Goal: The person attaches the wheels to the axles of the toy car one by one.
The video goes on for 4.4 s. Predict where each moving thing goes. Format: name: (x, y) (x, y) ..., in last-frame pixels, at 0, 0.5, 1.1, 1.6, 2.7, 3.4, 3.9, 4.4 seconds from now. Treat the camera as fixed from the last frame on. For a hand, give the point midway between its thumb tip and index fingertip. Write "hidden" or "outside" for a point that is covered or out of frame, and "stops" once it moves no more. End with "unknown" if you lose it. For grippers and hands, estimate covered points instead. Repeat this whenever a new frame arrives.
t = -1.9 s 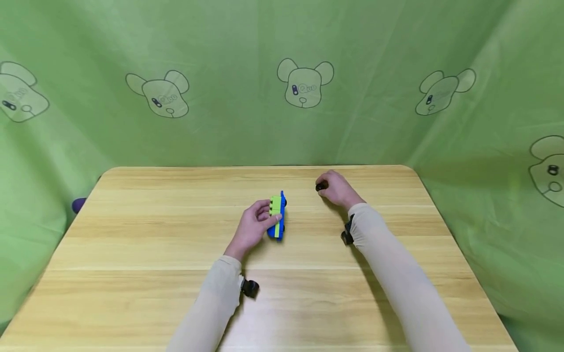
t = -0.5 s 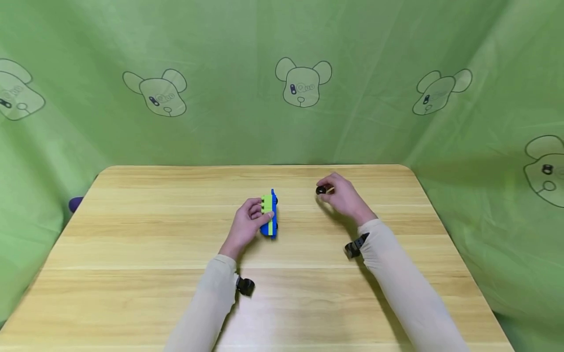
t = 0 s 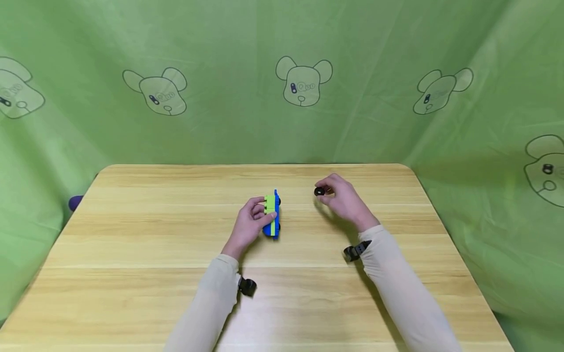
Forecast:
black toy wheel: (319, 192) (316, 195) (310, 197) (302, 200) (285, 203) stops
right hand: (330, 191) (326, 195) (320, 198) (312, 200) (296, 204) (295, 204) (294, 205) (298, 198)

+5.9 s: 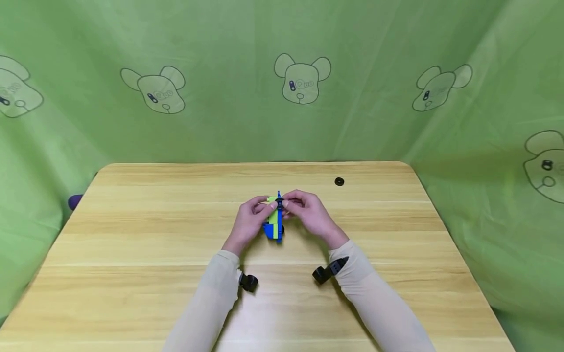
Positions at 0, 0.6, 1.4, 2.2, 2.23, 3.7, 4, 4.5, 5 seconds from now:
right hand: (296, 201) (294, 202) (296, 197) (310, 196) (312, 196) (351, 180) (351, 179) (349, 182) (348, 184)

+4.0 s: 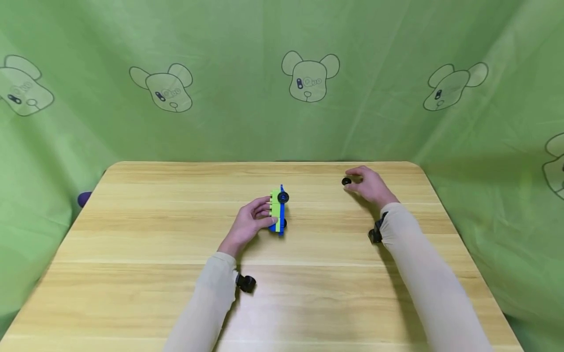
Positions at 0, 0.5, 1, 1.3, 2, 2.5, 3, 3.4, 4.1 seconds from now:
black toy wheel: (346, 181) (346, 182) (345, 183) (343, 184) (331, 193) (326, 201) (317, 207) (308, 212) (297, 218)
right hand: (359, 179) (357, 182) (356, 184) (354, 185) (343, 193) (337, 200) (329, 207) (321, 211) (311, 217)

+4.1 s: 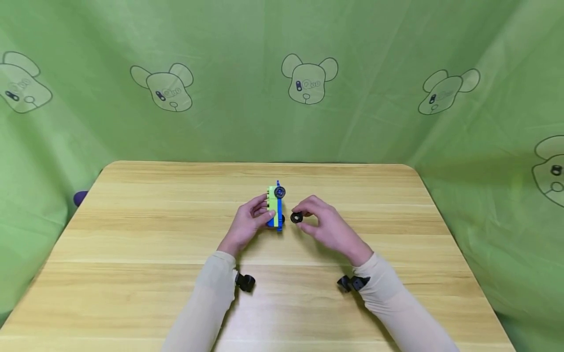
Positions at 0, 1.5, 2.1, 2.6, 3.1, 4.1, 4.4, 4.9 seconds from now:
black toy wheel: (296, 217) (283, 221) stops
right hand: (309, 217) (295, 222) stops

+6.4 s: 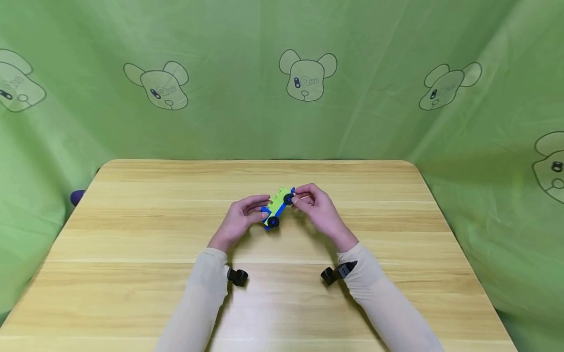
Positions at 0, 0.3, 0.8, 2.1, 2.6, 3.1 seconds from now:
green and blue toy car: (278, 207) (278, 207) (278, 210) (279, 200) (278, 193) (277, 187)
black toy wheel: (289, 199) (290, 199) (293, 211) (291, 211) (290, 203) (288, 196)
black toy wheel: (273, 222) (272, 221) (268, 224) (265, 211) (264, 204) (265, 196)
left hand: (283, 205) (283, 206) (284, 208) (277, 198) (277, 191) (277, 185)

